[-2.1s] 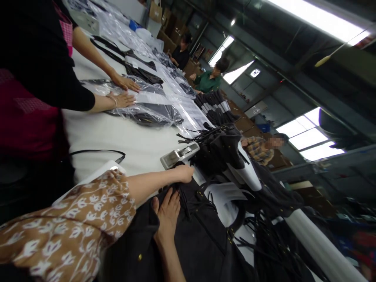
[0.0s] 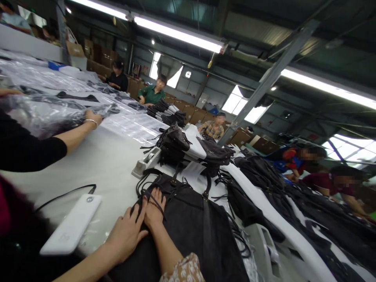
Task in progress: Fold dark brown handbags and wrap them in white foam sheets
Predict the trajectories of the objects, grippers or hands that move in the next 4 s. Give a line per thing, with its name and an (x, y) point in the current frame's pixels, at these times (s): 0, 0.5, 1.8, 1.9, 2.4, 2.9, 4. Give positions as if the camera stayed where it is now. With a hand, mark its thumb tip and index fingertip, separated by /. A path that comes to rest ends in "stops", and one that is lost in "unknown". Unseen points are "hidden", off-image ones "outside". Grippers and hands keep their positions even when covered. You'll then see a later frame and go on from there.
dark brown handbag: (182, 231) (174, 245) (174, 257) (176, 256) (184, 267) (184, 254) (186, 240)
left hand: (146, 227)/(148, 208) (141, 229)/(140, 211) (130, 232)/(124, 224) (131, 233)/(124, 225) outside/(149, 238) outside/(149, 267) (133, 205)/(124, 215)

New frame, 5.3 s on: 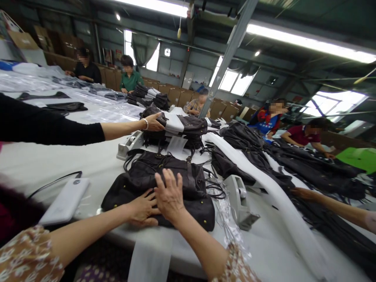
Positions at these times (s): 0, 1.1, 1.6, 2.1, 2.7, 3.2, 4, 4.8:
dark brown handbag: (162, 190) (162, 190) (160, 193) (164, 192) (164, 194) (164, 193) (158, 191) (167, 197)
left hand: (156, 225)/(167, 212) (140, 210)/(150, 193) (137, 208)/(143, 187) (143, 208)/(147, 187) (155, 213)/(162, 186) (154, 212)/(162, 183) (150, 202)/(156, 188) (155, 188)/(159, 184)
right hand: (159, 189)/(158, 175) (176, 199)/(173, 195) (194, 207)/(194, 196) (196, 210)/(199, 199) (196, 210)/(200, 200) (198, 204)/(202, 203) unknown

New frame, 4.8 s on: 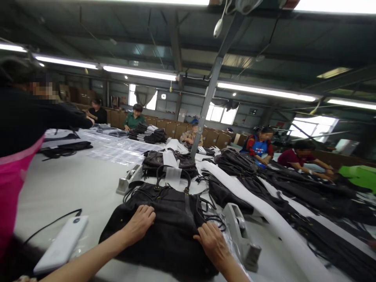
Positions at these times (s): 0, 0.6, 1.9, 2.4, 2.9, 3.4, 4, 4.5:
dark brown handbag: (162, 229) (158, 226) (161, 220) (159, 221) (158, 225) (159, 226) (160, 225) (163, 224)
left hand: (150, 220)/(155, 215) (131, 229)/(140, 203) (132, 241)/(144, 214) (126, 232)/(127, 224) (107, 230)/(118, 218) (106, 238)/(119, 220) (109, 246)/(120, 230) (120, 236)/(121, 240)
right hand: (194, 233)/(199, 236) (197, 233)/(194, 226) (177, 254)/(180, 223) (184, 242)/(182, 240) (187, 247)/(178, 242) stops

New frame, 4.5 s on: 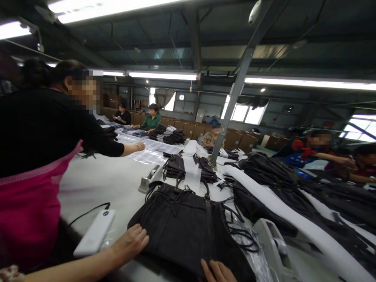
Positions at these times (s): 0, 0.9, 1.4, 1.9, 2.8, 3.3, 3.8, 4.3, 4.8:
dark brown handbag: (185, 233) (186, 238) (188, 236) (188, 234) (177, 230) (174, 229) (174, 230) (172, 228) (175, 230)
left hand: (142, 238)/(144, 242) (133, 255)/(149, 246) (144, 220)/(139, 223) (160, 198)/(160, 198) (180, 221)/(177, 227) (181, 277)/(195, 244) unknown

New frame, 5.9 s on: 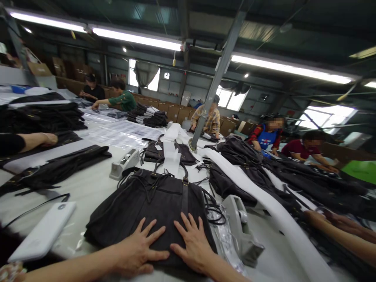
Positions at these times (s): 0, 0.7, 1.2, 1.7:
left hand: (148, 271)/(167, 254) (130, 230)/(138, 210) (113, 227)/(124, 208) (113, 225)/(124, 208)
right hand: (172, 247)/(174, 222) (176, 255)/(175, 225) (180, 263)/(176, 227) (181, 264)/(178, 228)

